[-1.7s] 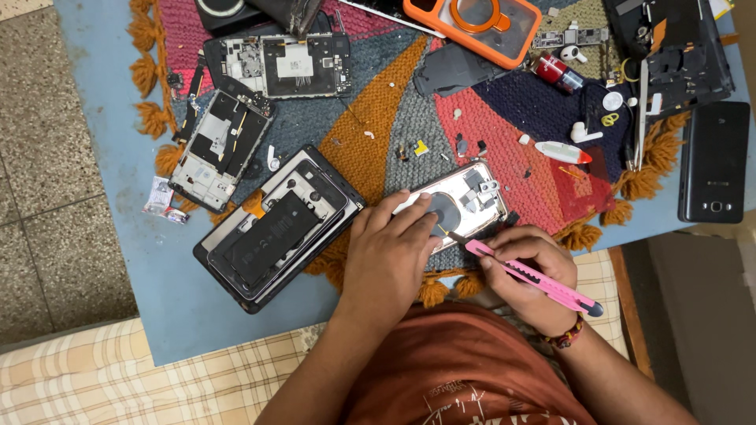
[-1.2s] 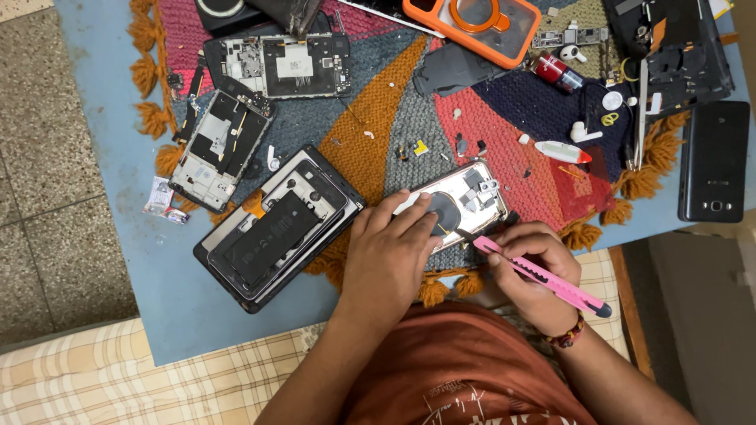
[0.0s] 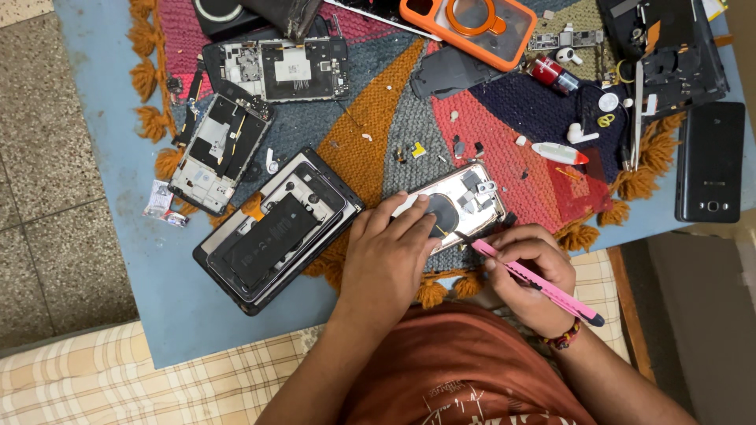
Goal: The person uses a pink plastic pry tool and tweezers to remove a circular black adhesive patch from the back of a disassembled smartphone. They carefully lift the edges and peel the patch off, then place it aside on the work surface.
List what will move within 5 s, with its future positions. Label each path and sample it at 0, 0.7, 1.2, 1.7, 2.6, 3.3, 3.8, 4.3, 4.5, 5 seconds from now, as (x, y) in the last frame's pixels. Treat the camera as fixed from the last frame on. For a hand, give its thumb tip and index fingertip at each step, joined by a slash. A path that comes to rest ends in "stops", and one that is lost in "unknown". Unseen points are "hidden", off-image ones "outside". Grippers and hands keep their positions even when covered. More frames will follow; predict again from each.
pink utility knife: (530, 279) (530, 279) (529, 278) (529, 278) (581, 259) (551, 191) stops
metal tweezers: (638, 116) (638, 116) (638, 116) (638, 116) (638, 116) (638, 116) (637, 111) (636, 111) (645, 106) (721, 159)
left hand: (438, 242)/(430, 216) (438, 243)/(430, 217) (438, 244)/(428, 217) (438, 243)/(429, 218) (437, 242)/(430, 216) (436, 241)/(429, 217) (435, 240)/(428, 216) (436, 238)/(422, 195) stops
right hand: (489, 261)/(501, 259) (489, 262)/(500, 258) (488, 261)/(499, 258) (486, 261)/(499, 257) (539, 239)/(552, 233) (598, 161)/(608, 150) (639, 141)/(652, 135) (640, 142)/(656, 131) (648, 143)/(660, 131) (689, 152)/(703, 145)

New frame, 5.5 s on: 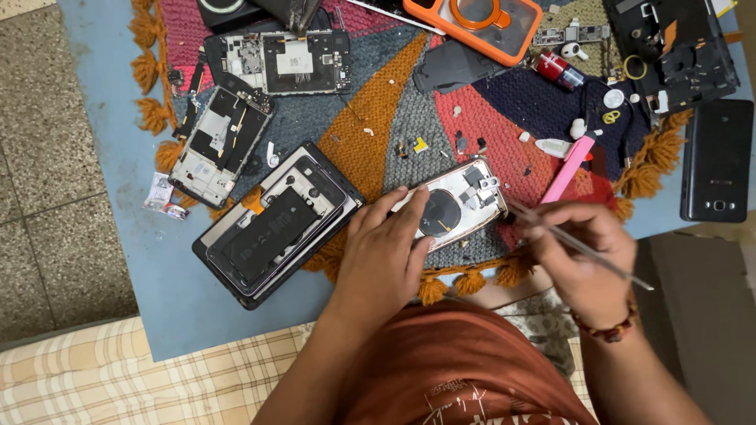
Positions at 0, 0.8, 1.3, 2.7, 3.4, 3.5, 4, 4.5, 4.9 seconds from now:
metal tweezers: (579, 246) (555, 259) (543, 256) (529, 245) (522, 258) (522, 258) (529, 256) (518, 273) (540, 264)
round black adhesive patch: (438, 213) (438, 213) (438, 213) (468, 241) (461, 252) (461, 252) (465, 252) stops
left hand: (430, 240)/(422, 189) (421, 221)/(424, 201) (434, 240)/(436, 204) (442, 234)/(447, 218) (453, 248)/(457, 231) (454, 249)/(458, 231) (461, 252)/(463, 233) (457, 250)/(462, 233) (464, 258)/(466, 241)
right hand: (539, 229)/(549, 219) (516, 246)/(527, 231) (507, 249)/(520, 234) (479, 248)/(498, 229) (472, 252)/(488, 240) (473, 251)/(489, 240) (479, 249)/(496, 245) (474, 260)/(489, 262) (487, 257)/(513, 249)

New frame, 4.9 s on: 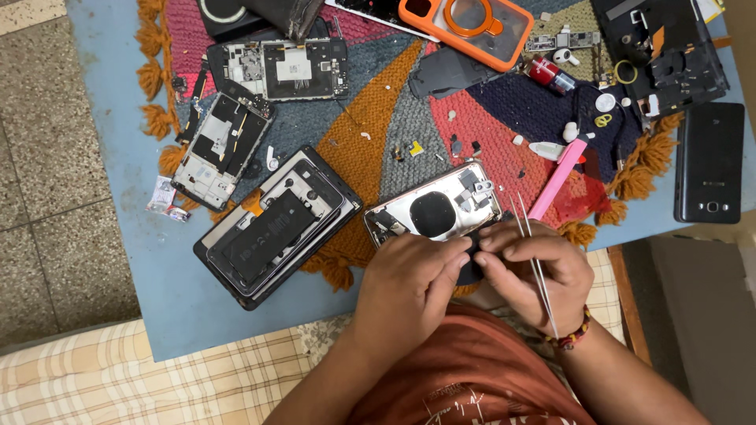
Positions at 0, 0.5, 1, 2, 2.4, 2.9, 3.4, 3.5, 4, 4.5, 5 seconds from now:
metal tweezers: (535, 266) (539, 253) (536, 258) (525, 258) (532, 267) (546, 275) (562, 264) stops
round black adhesive patch: (468, 260) (473, 260) (470, 261) (465, 250) (469, 247) (474, 252) (477, 253) (475, 252) (479, 254) stops
left hand: (461, 261)/(463, 244) (460, 270)/(469, 249) (460, 267)/(467, 239) (456, 258)/(457, 240) (467, 272)/(475, 258) (484, 290)/(483, 280) (486, 290)/(487, 283) (486, 289)/(486, 282) (486, 293)/(482, 284) stops
right hand: (486, 261)/(511, 252) (486, 267)/(512, 241) (485, 263)/(506, 249) (482, 251)/(499, 242) (486, 256)/(511, 252) (497, 271)/(527, 263) (517, 269)/(536, 256) (515, 268)/(534, 255) (515, 269)/(538, 256) stops

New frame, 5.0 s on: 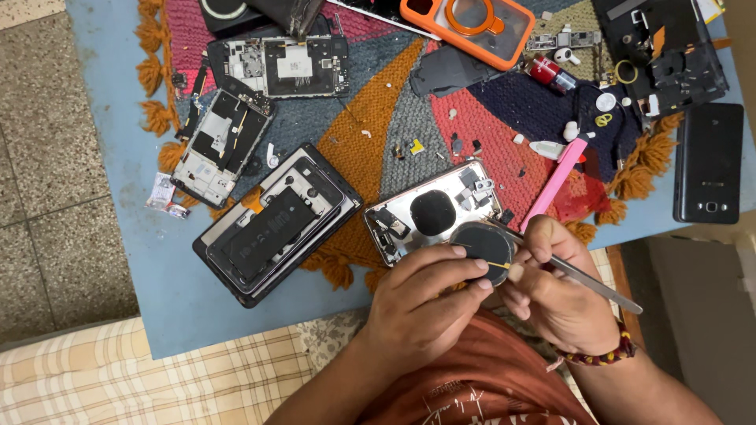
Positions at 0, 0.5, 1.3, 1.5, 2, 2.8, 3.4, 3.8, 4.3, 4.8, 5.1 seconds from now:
metal tweezers: (565, 266) (562, 265) hidden hidden hidden (649, 337) (561, 314) (562, 314) (569, 302) (573, 281) (573, 274)
round black adhesive patch: (481, 254) (479, 252) (446, 233) (444, 232) (444, 232) (468, 255) (486, 289) (488, 292) (490, 302) (487, 280) (489, 274)
left hand: (483, 291)/(481, 285) (481, 292)/(483, 286) (450, 276)/(458, 261) (450, 274)/(457, 262) (449, 274)/(456, 259) (462, 279)/(462, 271) (477, 296)/(478, 284) (478, 298)/(482, 283) (485, 306)/(488, 283) (480, 300)/(479, 261) (484, 307)/(478, 262)
right hand: (518, 267)/(541, 258) (514, 262)/(535, 253) (586, 372)/(559, 356) (614, 401)/(598, 389) (633, 404)/(616, 398) (596, 320)/(574, 302) (504, 307)/(512, 296) (504, 309)/(514, 299) (512, 305)/(527, 297) (519, 277)/(531, 271) (521, 267)/(533, 261)

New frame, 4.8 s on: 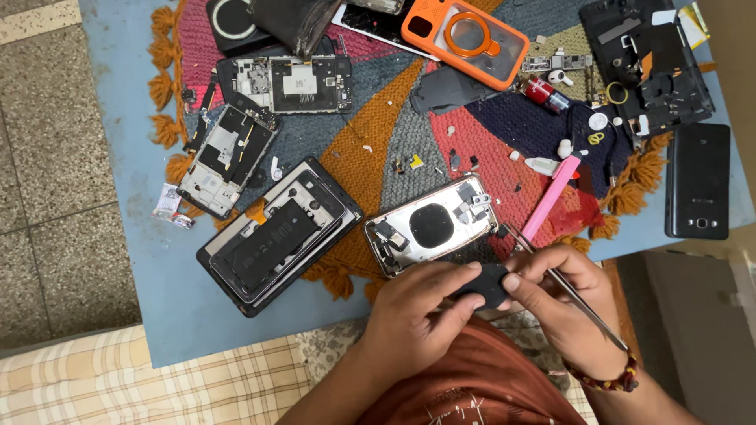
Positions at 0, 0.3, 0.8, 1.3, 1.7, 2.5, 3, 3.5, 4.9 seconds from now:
metal tweezers: (567, 287) (567, 280) (564, 274) (553, 282) (544, 288) (545, 286) (552, 287) (552, 289) (542, 291)
left hand: (478, 305)/(476, 266) (482, 311)/(475, 267) (485, 321)/(475, 261) (494, 351)/(481, 267) (494, 334)/(477, 264) (493, 331)/(476, 303) (491, 326)/(486, 306) (491, 325)/(488, 307) (484, 319)/(489, 272)
right hand: (515, 284)/(527, 278) (517, 274)/(528, 268) (518, 272)/(526, 264) (505, 283)/(514, 272) (496, 296)/(502, 268) (500, 305)/(508, 274) (504, 303)/(513, 276) (505, 305)/(516, 281) (492, 302)/(515, 283)

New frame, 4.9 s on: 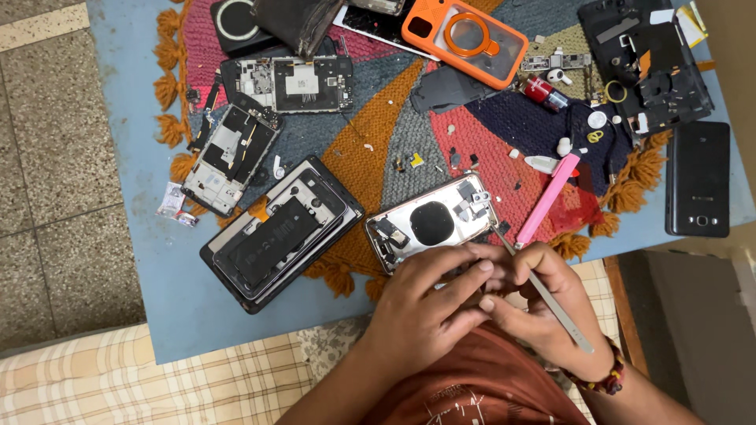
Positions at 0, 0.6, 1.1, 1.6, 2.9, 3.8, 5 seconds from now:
metal tweezers: (542, 289) (529, 265) (521, 280) (520, 286) (518, 284) (502, 256) (501, 256)
round black adhesive patch: (477, 287) (454, 253) (457, 264) (460, 272) (462, 268) (459, 241) (457, 238)
left hand: (484, 317)/(488, 269) (470, 285)/(445, 240) (462, 290)/(446, 251) (465, 295)/(448, 259) (453, 279)/(466, 255) (442, 262)/(448, 238) (436, 260)/(444, 230)
right hand: (493, 300)/(515, 282) (483, 272)/(505, 256) (469, 293)/(495, 268) (467, 300)/(495, 276) (467, 285)/(501, 277) (455, 265)/(491, 251) (458, 264)/(494, 257)

